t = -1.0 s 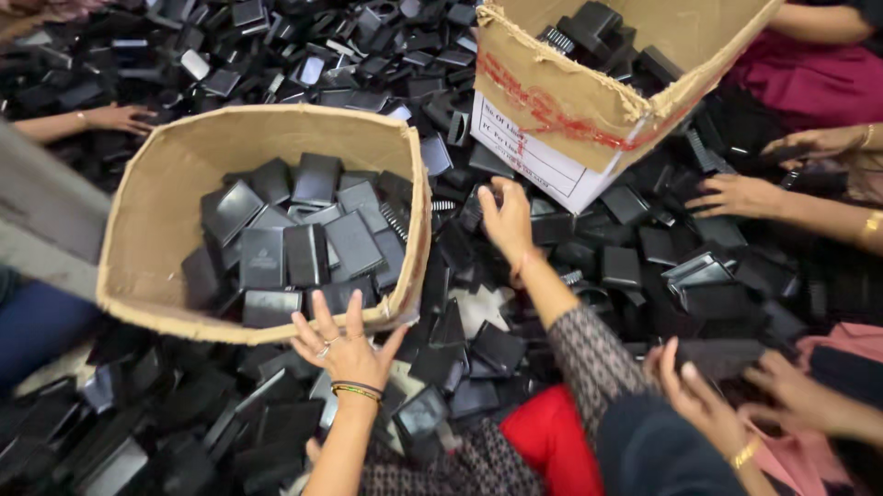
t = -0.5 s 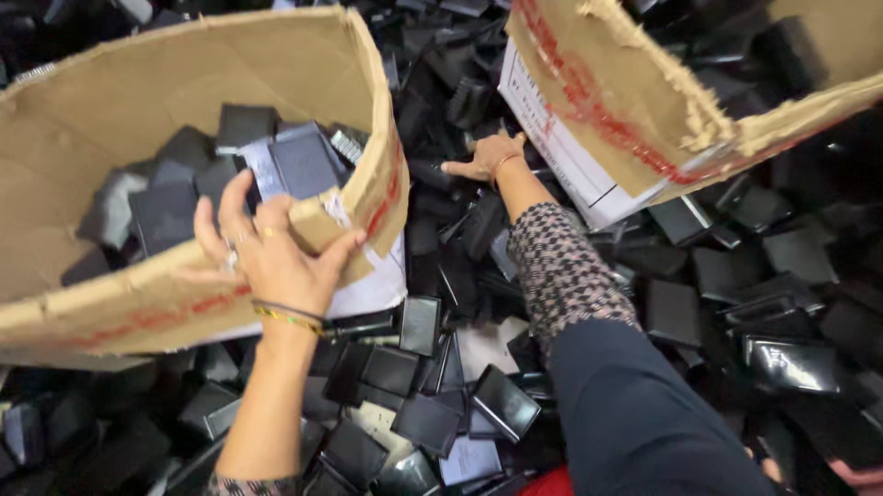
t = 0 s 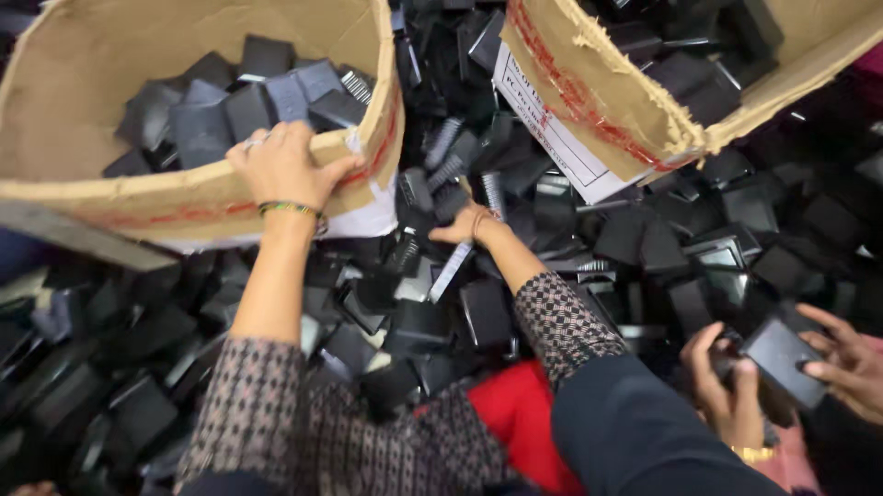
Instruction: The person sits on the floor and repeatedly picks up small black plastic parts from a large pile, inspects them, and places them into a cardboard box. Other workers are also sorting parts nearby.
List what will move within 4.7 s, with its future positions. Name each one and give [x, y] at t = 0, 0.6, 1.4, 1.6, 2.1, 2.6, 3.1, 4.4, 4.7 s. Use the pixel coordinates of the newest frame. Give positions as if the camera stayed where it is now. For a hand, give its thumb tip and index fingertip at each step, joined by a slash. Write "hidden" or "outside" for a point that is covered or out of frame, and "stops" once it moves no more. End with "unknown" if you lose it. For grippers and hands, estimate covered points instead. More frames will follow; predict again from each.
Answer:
open cardboard box with red tape: [200, 117] [216, 150] [223, 163] [245, 215] stops
small black plastic case: hidden hidden hidden hidden [507, 313] [507, 313] [418, 351] [349, 479] outside
left hand: [360, 161]/[310, 145] [383, 212]/[339, 208] [380, 219]/[344, 182] [393, 356]/[355, 332] [406, 474]/[358, 436] [453, 482]/[471, 463] [398, 414]/[366, 364] [283, 421]/[319, 370] [294, 435]/[304, 394]
right hand: [425, 240]/[436, 205] [464, 149]/[472, 135] [444, 285]/[439, 259] [485, 307]/[494, 272] [508, 396]/[516, 387] [411, 327]/[446, 291] [436, 349]/[436, 329] [372, 488]/[374, 431] outside/[367, 449]

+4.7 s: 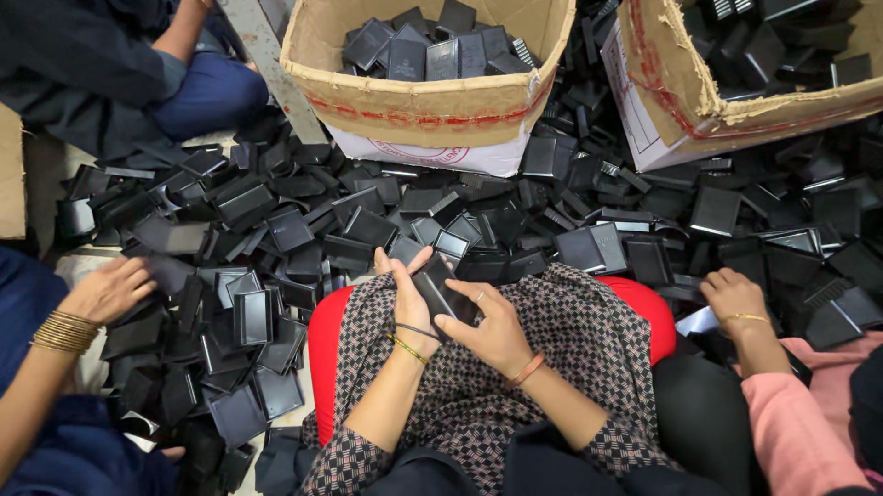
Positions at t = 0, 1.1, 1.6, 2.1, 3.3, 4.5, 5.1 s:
small black plastic case: [441, 289] [483, 23] stops
small black plastic case: hidden hidden [449, 231] [431, 259] [446, 277] [507, 38] [507, 38]
left hand: [394, 265]/[400, 252] [491, 329]/[490, 327] [411, 233]/[422, 227] [425, 240]/[426, 231] [393, 237]/[434, 239] [352, 237]/[363, 241] [381, 241]/[429, 242]
right hand: [442, 322]/[451, 282] [460, 211]/[466, 213] [474, 229]/[473, 219] [552, 212]/[558, 202] [446, 303]/[451, 260] [447, 88]/[454, 55] [405, 247]/[409, 236]

